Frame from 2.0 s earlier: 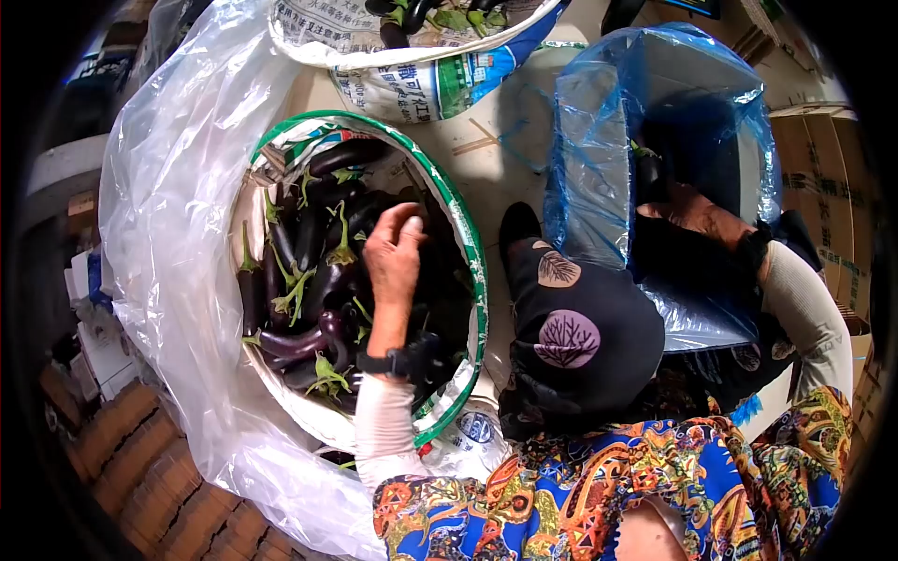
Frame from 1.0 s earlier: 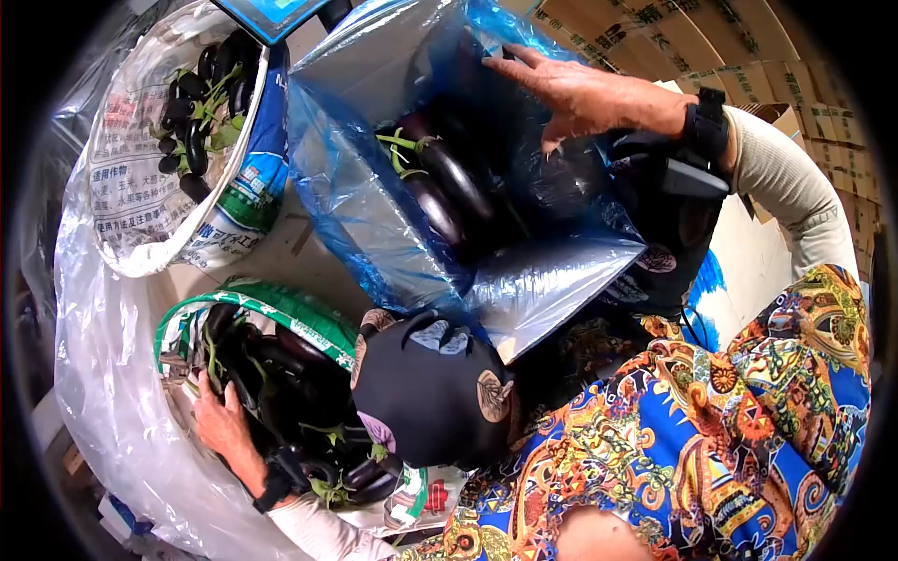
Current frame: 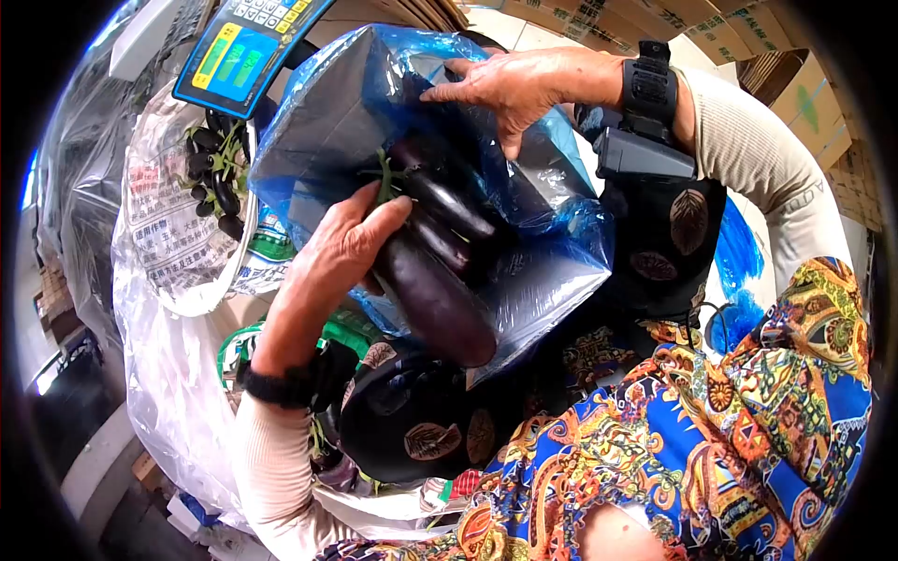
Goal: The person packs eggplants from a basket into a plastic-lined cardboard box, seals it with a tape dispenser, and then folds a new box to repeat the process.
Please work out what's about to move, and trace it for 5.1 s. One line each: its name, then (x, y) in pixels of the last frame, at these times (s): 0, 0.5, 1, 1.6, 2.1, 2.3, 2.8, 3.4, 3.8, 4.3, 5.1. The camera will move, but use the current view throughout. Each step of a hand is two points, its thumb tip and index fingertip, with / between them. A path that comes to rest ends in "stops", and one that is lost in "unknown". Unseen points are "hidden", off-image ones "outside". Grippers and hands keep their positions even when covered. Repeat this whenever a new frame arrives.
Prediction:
dark purple eggplant: (432, 295) (473, 214) (476, 193) stops
glossy black eggplant: (280, 389) (280, 389) (280, 389) (280, 389) (280, 389) (280, 389) (271, 377) (151, 286) (252, 123) (345, 60) (409, 181)
blue plastic liner bag: (435, 196) (432, 201) (428, 193) (440, 179) stops
left hand: (412, 200)/(407, 198) (492, 171)/(459, 143) (302, 178)/(319, 164) (347, 353)/(345, 334) (323, 382)/(320, 372) (302, 383)/(292, 388) (297, 377)/(278, 386) (173, 303)/(195, 237) (234, 124)/(297, 74) (302, 204)/(305, 171) (299, 229)/(295, 223)
right hand: (517, 155)/(418, 99) (515, 152)/(419, 98) (496, 114)/(431, 82) (401, 142)/(413, 134) (423, 143)/(416, 132) (416, 159)/(415, 142) (413, 74)/(394, 61) (339, 140)/(346, 120) (282, 36)/(294, 54) outside (411, 185)/(441, 136)

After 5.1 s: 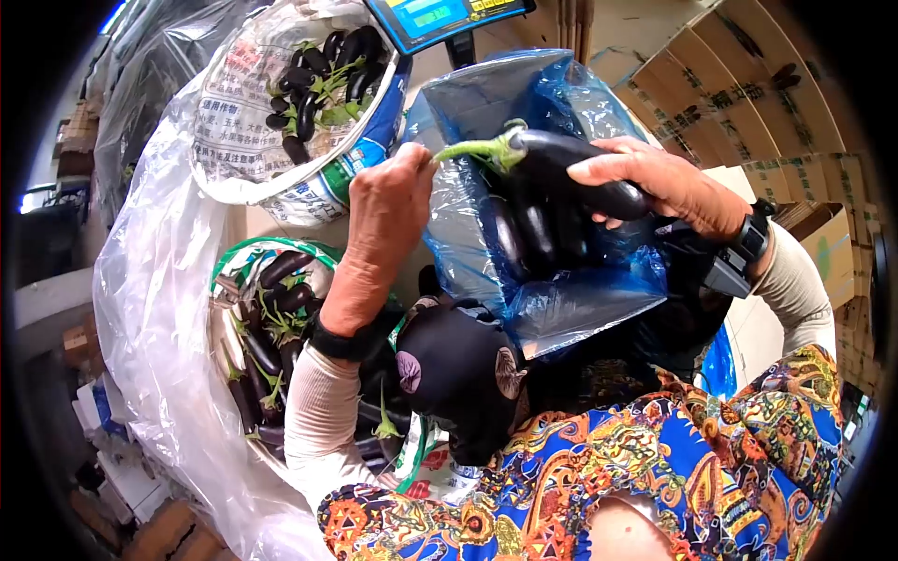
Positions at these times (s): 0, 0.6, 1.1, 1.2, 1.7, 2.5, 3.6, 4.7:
glossy black eggplant: (575, 171) (548, 143) (512, 143) (509, 144) (512, 147) (534, 146) stops
left hand: (432, 163)/(427, 158) (489, 158)/(487, 154) (499, 183)/(494, 184) (496, 191)/(492, 192) (431, 180)/(435, 149) (374, 360)/(368, 348) (272, 340)/(247, 343) (386, 338)/(367, 316)
right hand: (587, 172)/(581, 160) (547, 162)/(563, 146) (519, 169)/(515, 128) (520, 173)/(521, 137) (534, 164)/(535, 150) (552, 222)/(533, 203) (565, 204)/(547, 184) (579, 209)/(557, 187)

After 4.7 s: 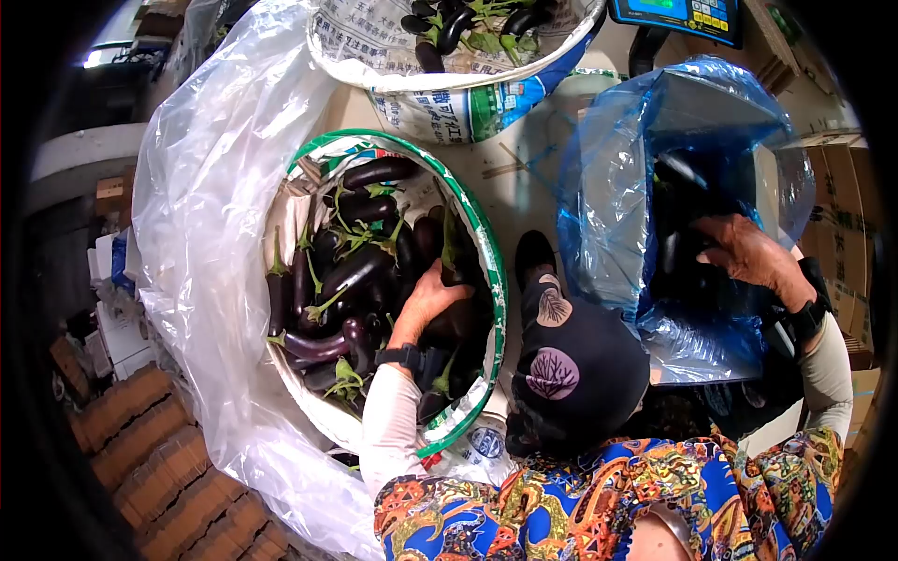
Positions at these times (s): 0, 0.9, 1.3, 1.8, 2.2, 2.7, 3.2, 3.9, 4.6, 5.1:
long-stemmed purple eggplant: (368, 209) (379, 205) (321, 203) (251, 108) (700, 179) (705, 205) (689, 205) (697, 210) (719, 234) (719, 234)
long-stemmed purple eggplant: (379, 171) (379, 171) (379, 171) (379, 171) (379, 171) (379, 171) (379, 171) (379, 171) (379, 171) (362, 188)
left hand: (469, 290)/(452, 259) (387, 206)/(388, 198) (332, 204)/(304, 186) (207, 63)/(153, 58) (738, 107)/(694, 74) (732, 159)/(705, 133) (701, 189)/(686, 175) (706, 229)/(685, 196) (507, 188)/(520, 190) (390, 190)/(389, 168)
right hand: (711, 258)/(699, 228) (700, 250)/(689, 227) (694, 235)/(681, 210) (721, 186)/(711, 168) (731, 176)/(728, 146) (728, 171)/(726, 139) (727, 188)/(723, 150) (716, 186)/(721, 151) (721, 197)/(718, 144) (742, 206)/(737, 148)

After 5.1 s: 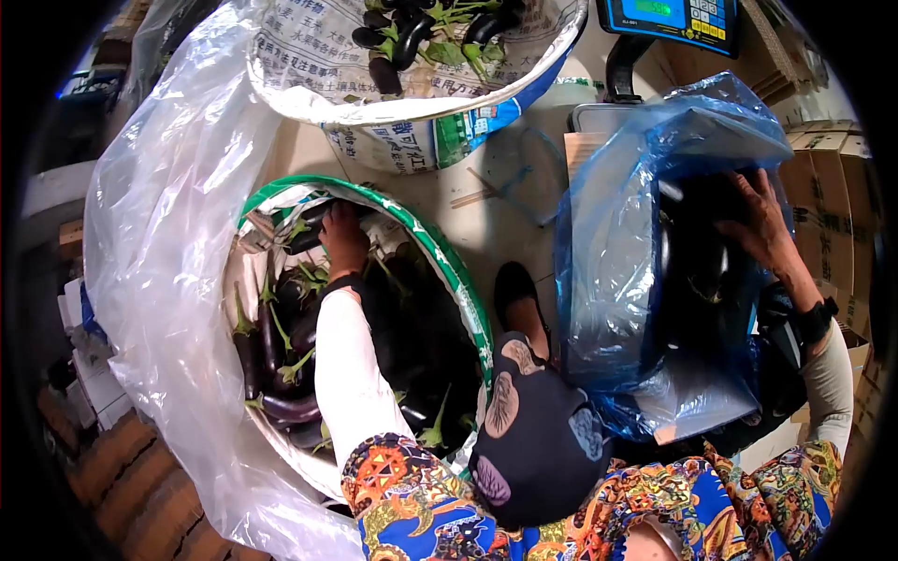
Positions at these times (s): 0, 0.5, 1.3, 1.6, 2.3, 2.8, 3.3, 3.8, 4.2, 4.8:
long-stemmed purple eggplant: (320, 229) (350, 237) (735, 237) (695, 261) (643, 209) (657, 211) (661, 235) (682, 247) stops
curved purple eggplant: (290, 408) (290, 408) (290, 408) (290, 408) (290, 408) (290, 408) (290, 408) (290, 408) (290, 408) (304, 378)
left hand: (351, 226)/(346, 202) (358, 250)/(339, 231) (787, 244)/(710, 167) (714, 251)/(676, 226) (654, 206)/(623, 175) (675, 235)/(648, 213) (674, 263)/(656, 231) (249, 428)/(247, 421) (313, 428)/(300, 428) (312, 366)/(300, 386)
right hand: (731, 225)/(728, 166) (735, 232)/(738, 173) (699, 221)/(701, 161) (685, 214)/(688, 154) (684, 214)/(686, 156) (691, 215)/(699, 176) (665, 210)/(656, 172) (683, 210)/(668, 167) (688, 206)/(676, 165) (688, 205)/(676, 162)

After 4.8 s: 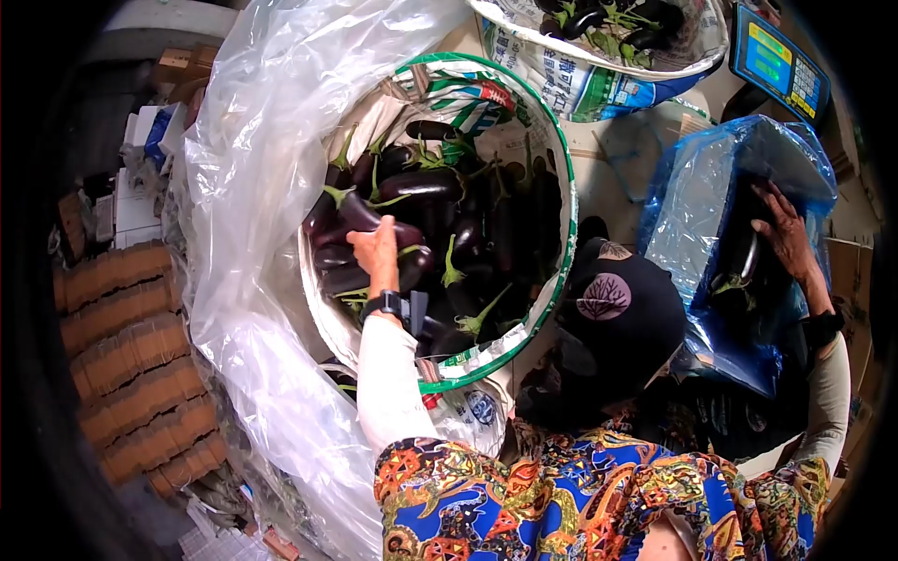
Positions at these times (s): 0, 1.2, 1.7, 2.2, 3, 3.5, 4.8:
curved purple eggplant: (376, 223) (450, 220) (450, 220) (450, 220) hidden hidden hidden
slender purple eggplant: (362, 174) (362, 174) (374, 158) (368, 155) (795, 225) (735, 203) (722, 204)
left hand: (390, 217)/(362, 235) (375, 165)/(364, 157) (382, 153)/(376, 141) (339, 160)/(339, 154) (749, 260)/(768, 263) (707, 260)/(708, 257) (725, 292)/(750, 273)
right hand: (759, 222)/(758, 186) (762, 229)/(764, 194) (760, 227)/(763, 193) (759, 226)/(760, 190) (738, 225)/(740, 185) (730, 219)/(733, 180) (824, 243)/(828, 228)

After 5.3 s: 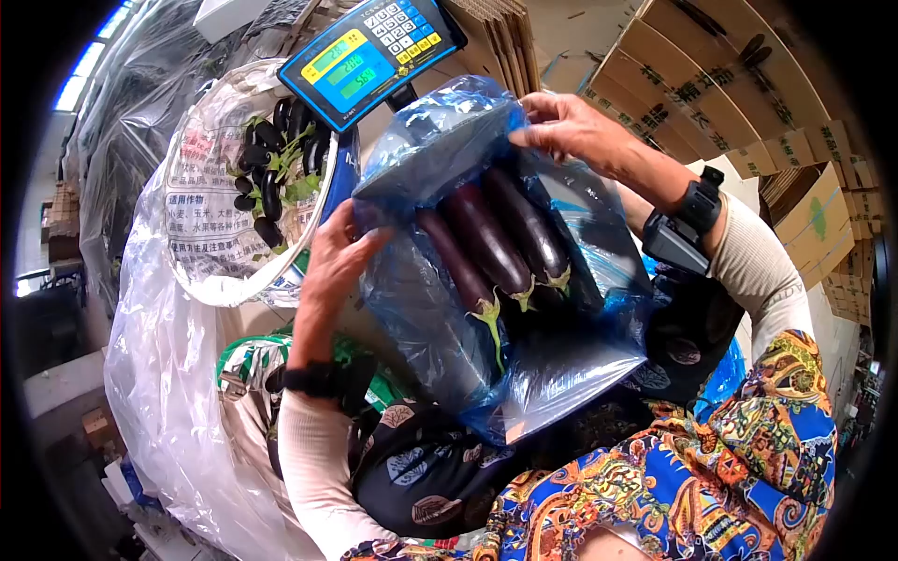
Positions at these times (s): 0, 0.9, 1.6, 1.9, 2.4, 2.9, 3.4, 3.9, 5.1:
blue plastic liner bag: (498, 264) (503, 288) (507, 283) (496, 284) (508, 318) (507, 288) (495, 271) (491, 259) (476, 243)
left hand: (380, 232)/(372, 203) (383, 302)/(360, 275) (457, 383)/(424, 345) (455, 394)/(441, 358) (465, 417)/(467, 406) (459, 323)/(469, 311) (476, 284)/(510, 221) (476, 296)/(475, 282) (516, 289)/(528, 281)
right hand: (512, 139)/(507, 125) (583, 213)/(582, 188) (623, 273)/(615, 244) (620, 305)/(609, 294) (606, 323)/(594, 294) (605, 280)/(581, 265) (536, 333)/(533, 314) (552, 244)/(533, 236) (536, 330)/(530, 324)

